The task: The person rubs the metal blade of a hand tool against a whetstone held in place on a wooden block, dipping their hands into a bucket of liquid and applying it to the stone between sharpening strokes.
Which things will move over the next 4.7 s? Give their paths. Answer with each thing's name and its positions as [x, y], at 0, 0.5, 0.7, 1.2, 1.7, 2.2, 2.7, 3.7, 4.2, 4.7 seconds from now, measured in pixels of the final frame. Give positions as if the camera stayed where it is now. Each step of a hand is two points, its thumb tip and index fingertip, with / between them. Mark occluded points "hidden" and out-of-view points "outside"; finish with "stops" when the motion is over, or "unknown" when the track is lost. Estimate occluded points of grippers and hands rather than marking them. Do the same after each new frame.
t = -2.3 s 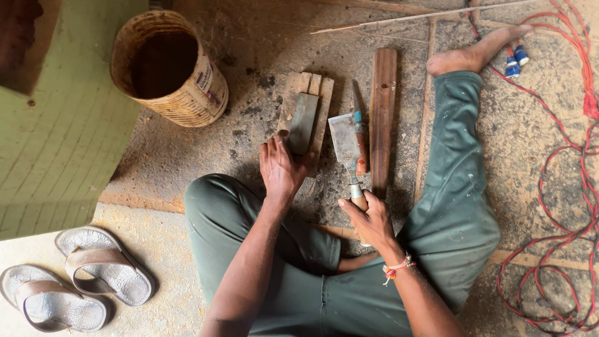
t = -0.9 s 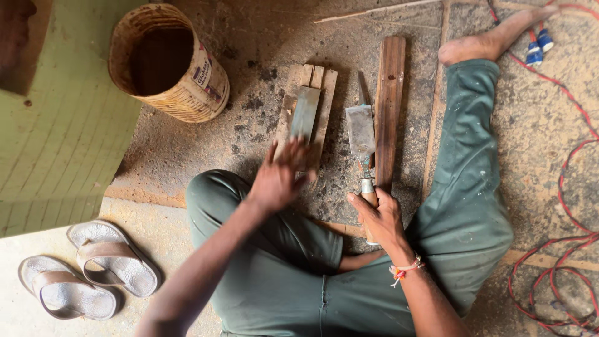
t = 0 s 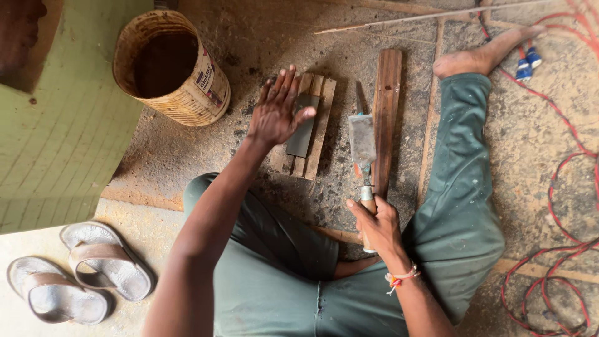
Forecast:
wide chisel with light wooden handle: [366, 178] [364, 178] [365, 176] [340, 180] [327, 180] [328, 178] [328, 181] [332, 175] [331, 178] [334, 150]
long dark wooden plank: [387, 120] [387, 120] [387, 120] [387, 120] [387, 120] [385, 86] [368, 60] stops
narrow tool with red handle and blue band: [360, 112] [360, 112] [360, 112] [360, 112] [360, 112] [360, 112] [357, 125] [367, 86] stops
left hand: [312, 112]/[298, 70] [304, 182]/[300, 134] [218, 65]/[180, 38] [224, 82]/[198, 50] [315, 185]/[312, 139] [313, 177]/[312, 138] [312, 179]/[311, 140] [316, 180]/[310, 137] [319, 190]/[305, 144] [322, 160]/[313, 110]
right hand: [349, 203]/[357, 210] [348, 205]/[357, 211] [348, 204]/[357, 212] [332, 207]/[344, 212] [346, 186]/[359, 183] [401, 146]/[413, 111] [356, 142]/[366, 141] [329, 176]/[321, 146] [305, 165]/[308, 139] [308, 130]/[304, 104]

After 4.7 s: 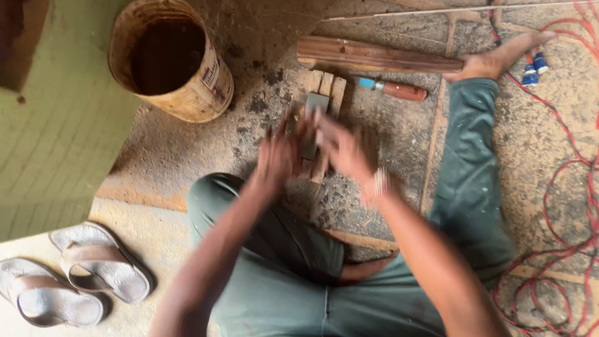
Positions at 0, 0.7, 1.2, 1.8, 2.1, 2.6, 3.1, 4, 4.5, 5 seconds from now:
wide chisel with light wooden handle: [341, 150] [332, 189] [326, 189] [333, 173] [335, 161] [345, 141] [346, 129] [349, 129] [345, 133] [343, 138]
left hand: [327, 159]/[320, 108] [318, 203]/[317, 156] [313, 203]/[312, 156] [321, 185]/[320, 142] [325, 165]/[320, 123] [328, 161]/[324, 111] [330, 149]/[325, 102] [326, 141]/[313, 105] [325, 147]/[317, 106] [324, 150]/[311, 115]
right hand: [316, 129]/[312, 101] [317, 178]/[321, 152] [313, 177]/[317, 151] [320, 155]/[328, 130] [316, 148]/[320, 119] [319, 132]/[314, 106] [322, 126]/[322, 104] [319, 123]/[320, 98] [315, 127]/[319, 110] [321, 130]/[322, 109]

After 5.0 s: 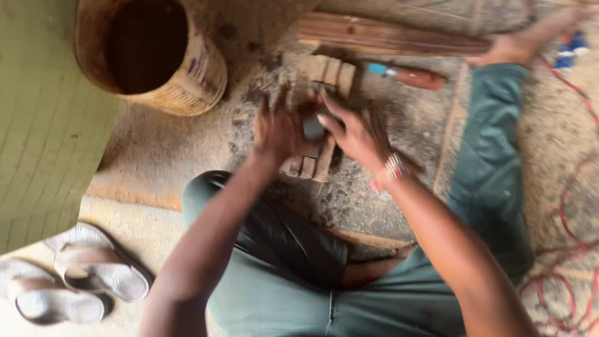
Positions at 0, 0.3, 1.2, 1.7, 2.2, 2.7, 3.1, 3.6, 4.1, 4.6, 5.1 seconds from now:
wide chisel with light wooden handle: [350, 129] [343, 182] [352, 126] [351, 118] [354, 123] [353, 127] [338, 173] [343, 169] [344, 174] [339, 181] [334, 187]
left hand: [328, 142]/[315, 102] [321, 199]/[316, 146] [336, 132]/[335, 73] [336, 129]/[329, 79] [337, 130]/[336, 85] [331, 137]/[332, 90] [321, 185]/[316, 133] [326, 191]/[313, 142] [324, 195]/[314, 144] [318, 199]/[312, 147] [318, 204]/[315, 150]
right hand: [326, 121]/[327, 96] [321, 169]/[321, 141] [322, 102]/[330, 69] [324, 106]/[332, 83] [326, 104]/[335, 78] [329, 111]/[336, 86] [318, 159]/[323, 132] [324, 167]/[321, 141] [325, 170]/[323, 144] [323, 177]/[324, 150] [319, 174]/[323, 144]

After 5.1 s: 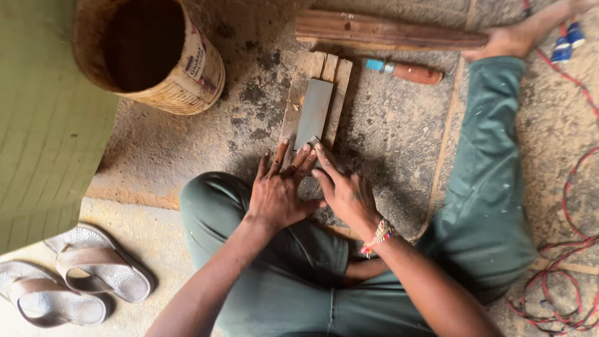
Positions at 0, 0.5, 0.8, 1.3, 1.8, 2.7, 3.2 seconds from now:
wide chisel with light wooden handle: [333, 183] [331, 186] [350, 120] [348, 124] [344, 139] [333, 181] [342, 176]
left hand: [317, 202]/[314, 147] [320, 196]/[319, 141] [328, 132]/[331, 86] [329, 136]/[330, 94] [323, 146]/[320, 106] [315, 200]/[308, 146] [324, 199]/[314, 143]
right hand: [319, 171]/[321, 141] [317, 164]/[323, 132] [324, 105]/[333, 77] [326, 113]/[333, 89] [324, 116]/[330, 90] [313, 167]/[312, 138] [321, 169]/[317, 141]

